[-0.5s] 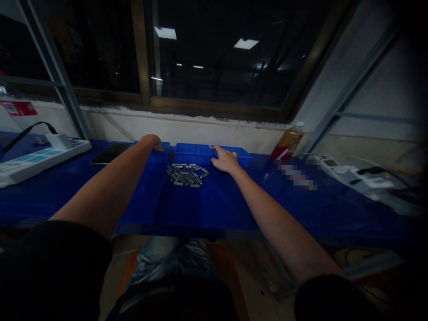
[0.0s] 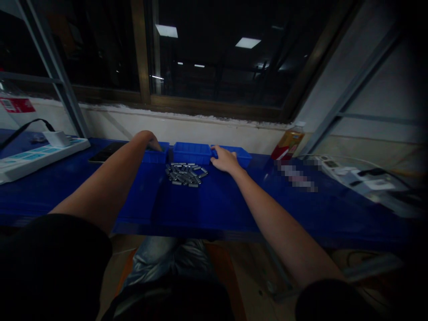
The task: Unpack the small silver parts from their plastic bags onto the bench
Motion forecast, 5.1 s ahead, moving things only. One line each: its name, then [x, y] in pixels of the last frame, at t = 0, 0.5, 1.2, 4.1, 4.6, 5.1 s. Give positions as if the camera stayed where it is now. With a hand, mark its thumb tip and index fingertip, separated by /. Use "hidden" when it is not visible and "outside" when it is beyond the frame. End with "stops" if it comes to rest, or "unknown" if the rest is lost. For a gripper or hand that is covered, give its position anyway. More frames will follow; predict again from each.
bunch of green plastic bags: hidden hidden [160, 127] [190, 176] stops
blue plastic tray: [152, 154] [152, 154] [152, 154] [152, 154] [152, 154] [146, 148]
left hand: [164, 156]/[161, 153] [160, 155]/[154, 150] [171, 132]/[167, 123] unknown

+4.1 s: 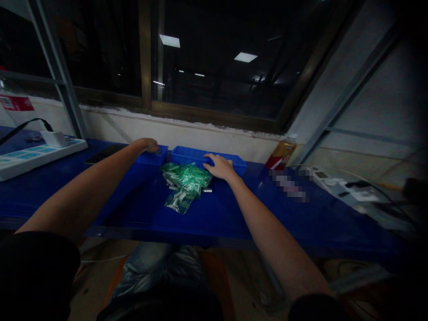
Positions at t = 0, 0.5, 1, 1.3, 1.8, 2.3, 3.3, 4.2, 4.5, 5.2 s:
small green bag of silver parts: hidden hidden hidden hidden hidden hidden [180, 152] [186, 151] [189, 149] [191, 152]
right hand: [204, 163]/[204, 157] [203, 160]/[204, 158] [204, 161]/[203, 156] [205, 162]/[203, 155] [205, 162]/[204, 156] [206, 159]/[206, 155] [193, 157]/[193, 152] [192, 153]/[194, 156] [194, 147]/[197, 153] [197, 149]/[201, 152]

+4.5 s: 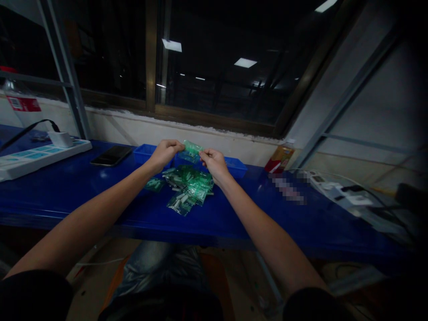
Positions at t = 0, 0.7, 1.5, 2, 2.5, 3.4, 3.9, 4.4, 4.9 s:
left hand: [184, 147]/[184, 151] [188, 152]/[188, 152] [187, 150]/[186, 151] [188, 151]/[186, 151] [189, 150]/[187, 140] [190, 150]/[185, 145] [191, 152]/[185, 149] [193, 159]/[194, 157] [186, 141]/[193, 154]

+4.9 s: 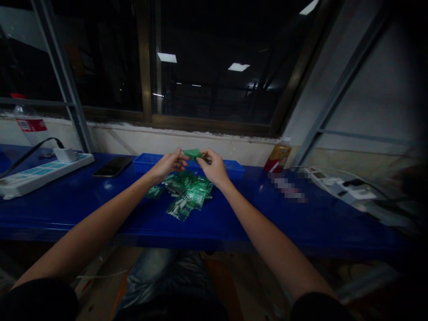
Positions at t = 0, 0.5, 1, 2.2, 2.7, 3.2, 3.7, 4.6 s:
small green bag of silver parts: [192, 154] [185, 151] [188, 162] [180, 164] [194, 156] [187, 159] [189, 158] [190, 162]
left hand: [181, 148]/[188, 160] [183, 156]/[179, 151] [182, 158]/[180, 156] [182, 153]/[179, 156] [181, 159]/[184, 160] [181, 159]/[183, 157] [180, 157]/[184, 158] [179, 161]/[186, 162]
right hand: [198, 158]/[197, 157] [198, 154]/[200, 147] [195, 157]/[196, 159] [190, 159]/[191, 158] [197, 158]/[199, 160] [190, 162]/[188, 165] [194, 161]/[193, 160] [196, 153]/[193, 163]

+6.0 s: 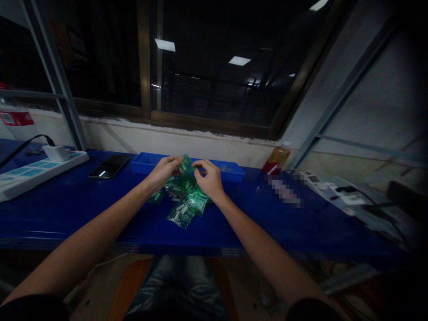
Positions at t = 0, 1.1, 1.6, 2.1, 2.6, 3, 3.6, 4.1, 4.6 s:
small green bag of silver parts: [187, 166] [164, 147] [168, 157] [171, 166] [186, 166] [186, 164] [186, 165] [188, 168] [183, 168]
left hand: [185, 157]/[186, 163] [162, 148]/[164, 145] [176, 167]/[173, 168] [169, 163]/[172, 162] [183, 163]/[181, 162] [184, 164]/[181, 163] [184, 162]/[182, 166] [185, 165]/[183, 168] [182, 162]/[181, 165]
right hand: [196, 169]/[191, 168] [191, 171]/[188, 163] [187, 175]/[186, 172] [187, 174]/[187, 173] [194, 167]/[195, 171] [195, 166]/[192, 168] [193, 168]/[193, 169] [198, 164]/[197, 165] [197, 173]/[195, 175]

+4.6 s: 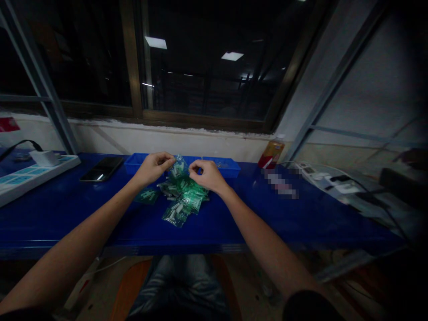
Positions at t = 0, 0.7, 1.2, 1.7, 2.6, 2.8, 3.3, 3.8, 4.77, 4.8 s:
small green bag of silver parts: [177, 167] [171, 157] [174, 160] [184, 159] [172, 152] [174, 157] [183, 162] [181, 165] [180, 163] [180, 161]
left hand: [175, 161]/[175, 163] [166, 153]/[164, 151] [165, 158]/[169, 160] [179, 162]/[181, 162] [173, 157]/[167, 139] [173, 161]/[173, 156] [173, 165]/[180, 165] [179, 160]/[176, 164] stops
right hand: [191, 171]/[189, 173] [188, 172]/[184, 177] [189, 166]/[186, 168] [189, 164]/[188, 166] [190, 170]/[185, 169] [190, 169]/[187, 175] [185, 165]/[184, 163] [191, 168]/[181, 166] stops

